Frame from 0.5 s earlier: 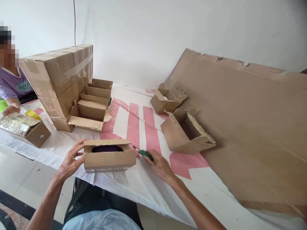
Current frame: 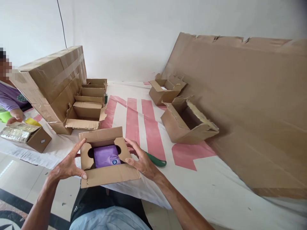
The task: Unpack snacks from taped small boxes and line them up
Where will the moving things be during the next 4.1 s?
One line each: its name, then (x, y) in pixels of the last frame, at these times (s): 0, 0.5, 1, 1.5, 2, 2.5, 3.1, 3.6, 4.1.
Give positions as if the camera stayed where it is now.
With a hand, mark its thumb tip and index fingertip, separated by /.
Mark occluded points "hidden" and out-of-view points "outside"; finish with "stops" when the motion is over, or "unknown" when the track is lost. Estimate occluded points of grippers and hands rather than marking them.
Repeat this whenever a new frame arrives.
small plain cardboard box with notched flaps: (106, 157) (106, 156) (108, 155) (109, 155) (109, 153) (105, 153) (110, 157) (110, 157) (113, 159)
left hand: (88, 177)/(85, 139) (90, 172)/(88, 137) (92, 166)/(90, 135) (93, 167)/(90, 135) (97, 158)/(90, 135) (89, 153)/(90, 140) (98, 165)/(91, 145) (100, 167)/(93, 146) (102, 170)/(96, 148)
right hand: (126, 157)/(124, 139) (122, 159)/(121, 141) (131, 169)/(131, 154) (132, 178)/(136, 186) (136, 163)/(136, 155) (114, 159)/(118, 164) (119, 155)/(121, 155) (112, 157)/(115, 150) (109, 153)/(114, 151)

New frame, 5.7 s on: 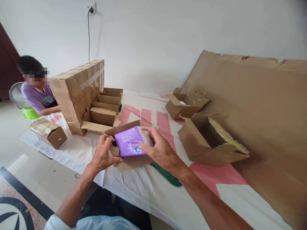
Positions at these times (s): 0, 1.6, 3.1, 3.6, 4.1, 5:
small plain cardboard box with notched flaps: (130, 150) (137, 167) stops
purple packet: (132, 141) (122, 127) (122, 111) (124, 112) (123, 114) (124, 112)
left hand: (121, 161)/(117, 141) (113, 131)/(109, 127) (118, 115)/(113, 109) (121, 118)/(117, 110) (121, 119)/(117, 110) (122, 117)/(118, 108)

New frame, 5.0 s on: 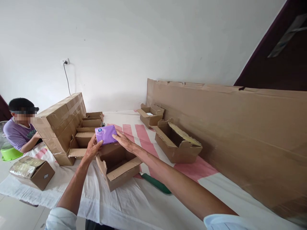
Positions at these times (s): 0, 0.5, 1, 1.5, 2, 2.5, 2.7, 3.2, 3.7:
purple packet: (106, 135) (123, 131) (132, 136) (138, 140) (134, 137) stops
open cardboard box with torn flaps: (82, 144) (82, 144) (82, 144) (89, 145) (92, 139) (96, 128) (97, 125) (98, 121) (104, 118)
left hand: (104, 140)/(101, 132) (116, 160)/(108, 139) (113, 182)/(114, 171) (94, 155)/(88, 158) (94, 149)/(91, 152) (97, 135)/(93, 138) (97, 133)/(95, 135) (97, 129)/(96, 131) (106, 136)/(104, 136)
right hand: (111, 135)/(108, 130) (128, 133)/(125, 127) unknown

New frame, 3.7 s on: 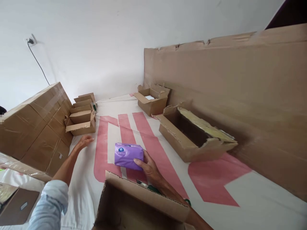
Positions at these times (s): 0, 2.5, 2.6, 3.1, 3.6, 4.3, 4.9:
small plain cardboard box with notched flaps: (139, 206) (102, 174) (89, 156) (80, 137) (78, 138) (75, 149) (75, 149)
purple packet: (129, 156) (86, 144) (86, 144) hidden hidden hidden hidden
left hand: (96, 138)/(95, 137) (88, 194)/(92, 197) (76, 174)/(81, 176) (73, 145)/(75, 143) (73, 148)/(73, 140) (85, 167)/(87, 159) (89, 171)/(89, 162)
right hand: (135, 158)/(133, 148) (125, 163)/(125, 160) (126, 167)/(125, 165) (128, 166)/(126, 166) (129, 165)/(126, 164) (162, 204)/(158, 197) (155, 196)/(155, 191)

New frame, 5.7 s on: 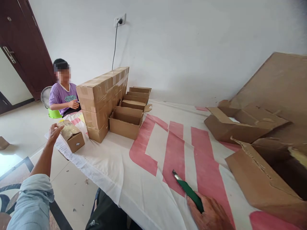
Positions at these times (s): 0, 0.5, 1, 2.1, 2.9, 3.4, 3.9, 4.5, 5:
green utility knife: (189, 190) (189, 191) (187, 189) (181, 177) (149, 167) (142, 165) (135, 162) (145, 160) (161, 165)
small cardboard box with shiny tape: (71, 135) (75, 139) (121, 165) (142, 172) (143, 176) (142, 175) (142, 174) stops
left hand: (63, 125)/(58, 124) (68, 131)/(63, 128) (105, 162)/(102, 152) (118, 166)/(121, 162) (118, 173)/(124, 162) (118, 173)/(124, 163) (118, 171)/(124, 161) (118, 165)/(122, 158) (117, 165)/(122, 157)
right hand: (190, 197)/(189, 194) (189, 196)/(190, 193) (189, 195)/(190, 193) (183, 185)/(179, 181) (150, 169)/(144, 170) (145, 168)/(139, 169) (143, 163)/(147, 171) (150, 159)/(157, 166) (170, 164)/(176, 173)

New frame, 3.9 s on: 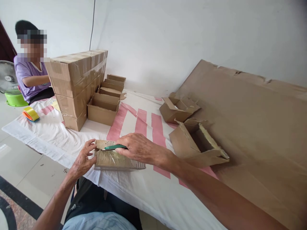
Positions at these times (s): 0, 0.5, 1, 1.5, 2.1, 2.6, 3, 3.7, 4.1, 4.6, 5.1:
green utility knife: (114, 147) (123, 143) (135, 146) (175, 141) (154, 158) (173, 172) (173, 172) (173, 172) (173, 172) (173, 172) hidden
left hand: (97, 158)/(103, 147) (97, 152)/(100, 145) (96, 152)/(100, 145) (99, 151)/(101, 143) (105, 161)/(103, 138) (104, 162)/(102, 133) (102, 167)/(103, 133) (106, 155)/(108, 143) (99, 152)/(107, 148) (101, 154)/(109, 150) (102, 150)/(107, 145)
right hand: (120, 147)/(123, 153) (126, 142)/(131, 147) (140, 144)/(144, 150) (175, 146)/(168, 146) (153, 158)/(152, 153) (129, 160)/(130, 135) (130, 166)/(129, 136) (127, 167)/(127, 140) (129, 160)/(126, 145) (129, 156)/(122, 152) (132, 153)/(132, 157)

